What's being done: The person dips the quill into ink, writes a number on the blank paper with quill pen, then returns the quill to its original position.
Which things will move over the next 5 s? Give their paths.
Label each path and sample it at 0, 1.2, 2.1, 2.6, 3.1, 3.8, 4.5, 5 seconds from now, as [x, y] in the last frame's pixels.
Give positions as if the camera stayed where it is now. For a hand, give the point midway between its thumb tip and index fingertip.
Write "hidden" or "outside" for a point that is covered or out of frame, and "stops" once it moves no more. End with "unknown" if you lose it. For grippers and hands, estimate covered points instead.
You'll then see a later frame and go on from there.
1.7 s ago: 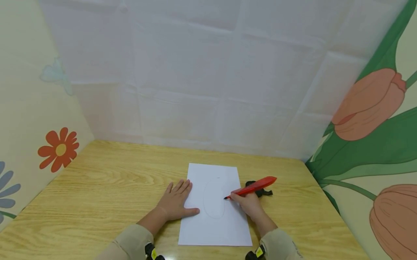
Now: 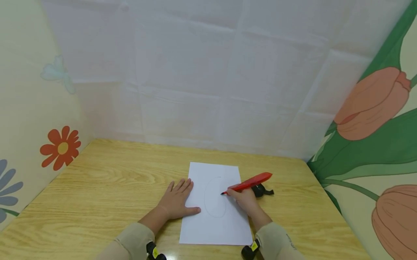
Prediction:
red feather quill pen: [248, 184] [243, 182] [239, 180] [236, 179] [235, 180] [233, 180] stops
right hand: [221, 190] [217, 188] [213, 187] [211, 187] [209, 187] [207, 187] stops

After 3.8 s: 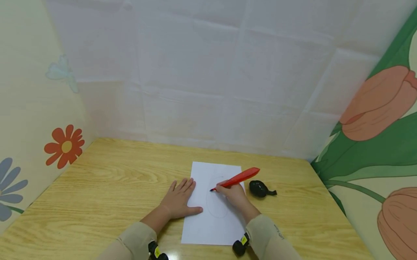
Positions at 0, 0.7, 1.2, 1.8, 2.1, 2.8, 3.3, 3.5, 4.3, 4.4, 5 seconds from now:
red feather quill pen: [235, 180] [234, 180] [233, 180] [239, 181] [245, 183] [267, 190] [279, 193] [284, 194] [298, 198] [297, 199] [288, 201]
right hand: [210, 186] [208, 187] [208, 187] [212, 183] [217, 184] [235, 187] [247, 187] [251, 187] [265, 188] [265, 188] [269, 187]

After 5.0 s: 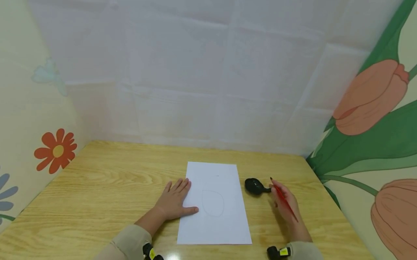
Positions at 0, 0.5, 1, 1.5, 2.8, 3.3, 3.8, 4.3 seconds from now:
red feather quill pen: [283, 198] [276, 202] [268, 202] [275, 207] [275, 213] stops
right hand: [265, 185] [265, 184] [269, 185] [266, 184] [264, 193] [262, 193] [263, 192] [259, 174]

